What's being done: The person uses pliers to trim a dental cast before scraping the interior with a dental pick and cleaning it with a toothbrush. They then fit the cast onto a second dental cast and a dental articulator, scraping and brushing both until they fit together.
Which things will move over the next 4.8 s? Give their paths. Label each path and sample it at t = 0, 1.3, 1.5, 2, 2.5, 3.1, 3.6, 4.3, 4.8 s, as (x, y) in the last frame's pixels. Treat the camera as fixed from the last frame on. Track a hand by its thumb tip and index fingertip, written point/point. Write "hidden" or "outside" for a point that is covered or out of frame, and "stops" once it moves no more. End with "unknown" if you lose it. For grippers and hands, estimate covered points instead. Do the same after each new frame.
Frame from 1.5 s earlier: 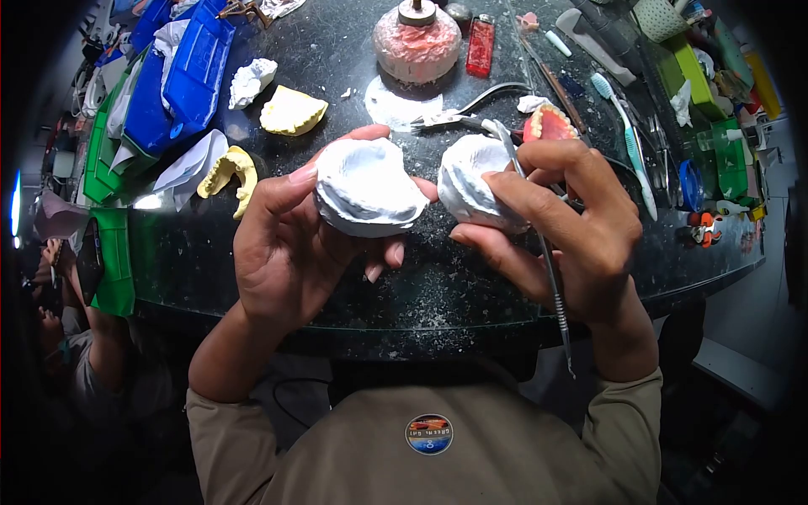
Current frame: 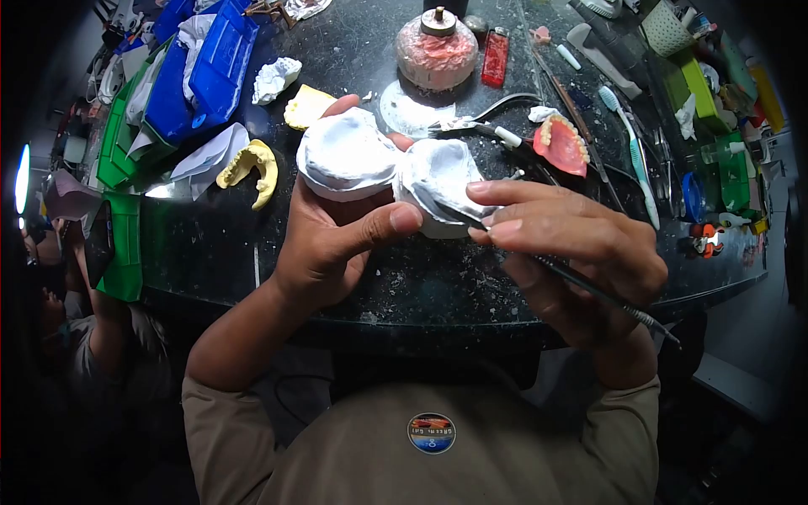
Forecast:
white plaster dental cast: (346, 154) (337, 162) (339, 165) (337, 161) (336, 168) (347, 165) (334, 152) (357, 153) (357, 153)
white plaster dental cast on brass articulator: (439, 184) (435, 176) (436, 179) (436, 174) (434, 175) (448, 176) (464, 170) (435, 195) (440, 195)
metal dental pick: (555, 268) (562, 235) (561, 230) (563, 245) (561, 238) (526, 221) (534, 226) (591, 209) (578, 283)
left hand: (411, 219)/(355, 102) (412, 208)/(354, 108) (409, 206)/(356, 110) (408, 198)/(358, 112) (413, 201)/(357, 115) (408, 186)/(367, 119) (371, 143)/(367, 132) (404, 210)/(444, 137) (432, 234)/(447, 130)
right hand: (503, 251)/(506, 227) (507, 235)/(488, 213) (504, 232)/(485, 213) (513, 233)/(489, 211) (505, 232)/(485, 213) (464, 229)/(480, 172) (481, 224)/(497, 174) (573, 272)/(553, 127) (514, 274)/(515, 243)

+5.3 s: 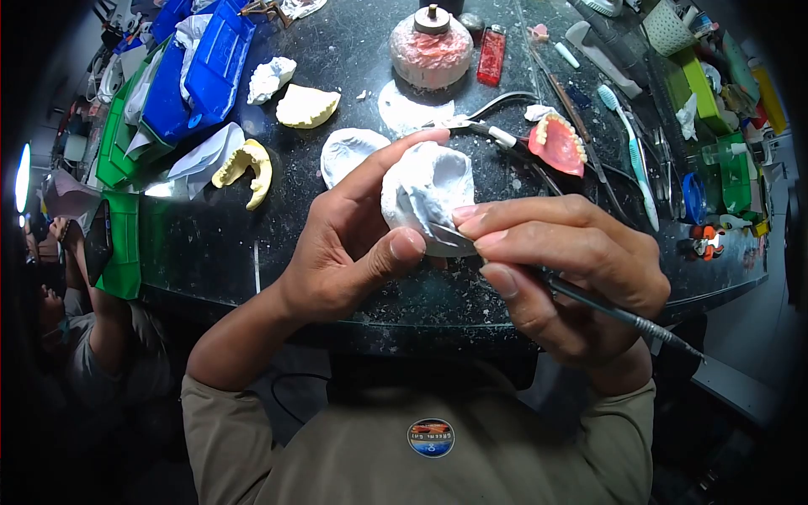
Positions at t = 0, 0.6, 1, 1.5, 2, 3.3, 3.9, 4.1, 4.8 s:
white plaster dental cast: (352, 154) (352, 154) (352, 154) (352, 154) (352, 154) (352, 160) (408, 160) (412, 165) (417, 170)
white plaster dental cast on brass articulator: (428, 197) (422, 199) (420, 197) (431, 197) (442, 198) (465, 147) stops
metal dental pick: (568, 289) (571, 275) (571, 261) (569, 265) (617, 291) (653, 222) (590, 217) (577, 246) (562, 278)
right hand: (492, 270)/(492, 245) (485, 264)/(482, 246) (489, 261)/(483, 242) (495, 257)/(488, 232) (552, 261)/(527, 188) (732, 199)/(610, 143) (572, 219)/(541, 161) (518, 250)/(515, 201) (488, 269)/(497, 236)

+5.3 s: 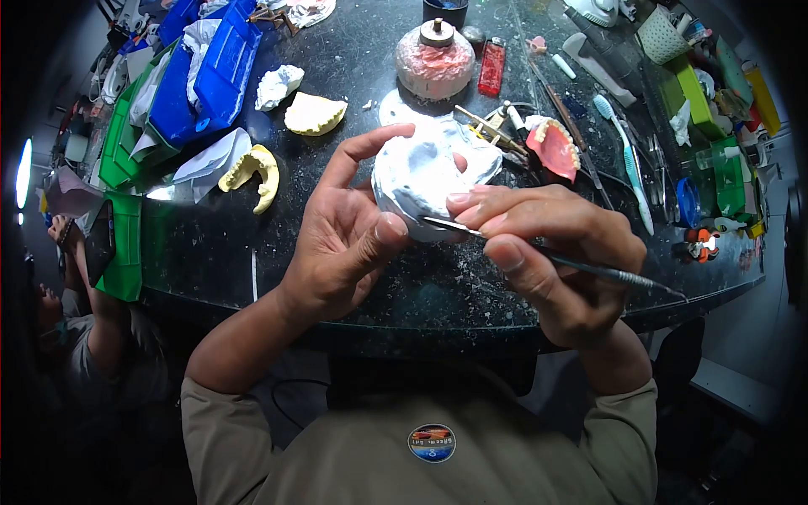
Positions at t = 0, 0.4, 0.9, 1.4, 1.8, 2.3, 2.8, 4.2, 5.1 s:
white plaster dental cast: (420, 183) (412, 178) (414, 172) (415, 175) (427, 166) (356, 136) (340, 144) (381, 198) (337, 143)
metal dental pick: (555, 258) (543, 237) (560, 257) (562, 255) (565, 227) (644, 184) (548, 317) (616, 273) (592, 292)
teal and white toothbrush: (629, 155) (629, 155) (629, 155) (629, 155) (629, 155) (622, 147) (446, 196) (531, 167) (524, 185)
left hand: (400, 221)/(405, 122) (388, 226)/(385, 122) (394, 222)/(390, 109) (406, 230)/(387, 106) (410, 218)/(390, 101) (362, 181)/(333, 77) (354, 197)/(322, 80) (345, 259)/(400, 115) (305, 175)/(332, 86)
right hand: (499, 253)/(496, 227) (502, 238)/(482, 220) (514, 260)/(499, 229) (503, 254)/(492, 231) (515, 232)/(491, 214) (633, 163)/(642, 161) (499, 242)/(497, 205) (555, 215)/(561, 176) (537, 237)/(547, 200)

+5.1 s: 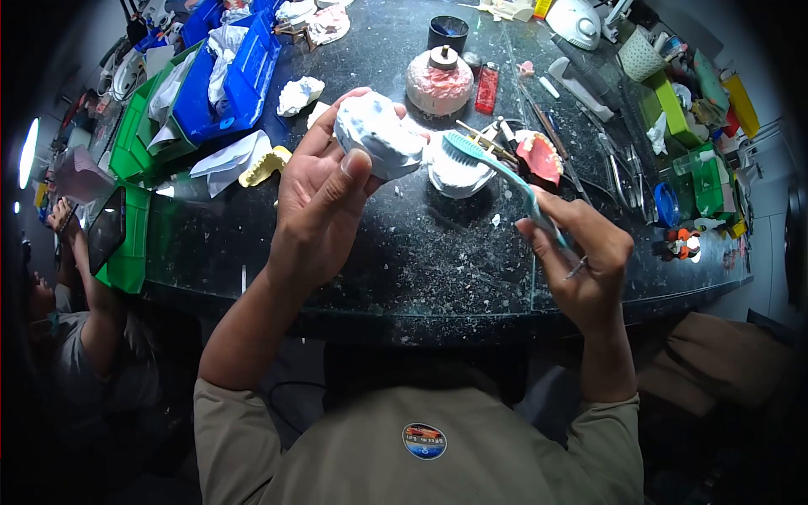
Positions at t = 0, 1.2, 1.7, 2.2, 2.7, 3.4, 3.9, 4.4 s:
white plaster dental cast: (377, 135) (388, 150) (387, 158) (397, 159) (406, 173) (416, 222) (405, 273) (384, 263)
white plaster dental cast on brass articulator: (460, 168) (460, 168) (459, 164) (478, 157) (484, 167) (479, 176) (465, 200) (458, 202)
metal dental pick: (577, 265) (608, 165) (508, 213) (535, 221) (538, 223) (546, 226) (552, 233) (562, 223)
teal and white toothbrush: (515, 182) (595, 152) stops
left hand: (359, 153)/(363, 95) (369, 138)/(382, 133) (372, 139)/(377, 133) (388, 153)/(382, 139) (399, 163)/(388, 147) (385, 229)/(443, 181) (354, 325)/(455, 243) (306, 298)/(438, 252)
right hand: (528, 224)/(535, 190) (662, 148)/(564, 90) (471, 207)/(460, 162) (479, 201)/(498, 150) (474, 207)/(497, 158) (474, 209)/(503, 180) (473, 226)/(487, 208) (526, 187)/(493, 184)

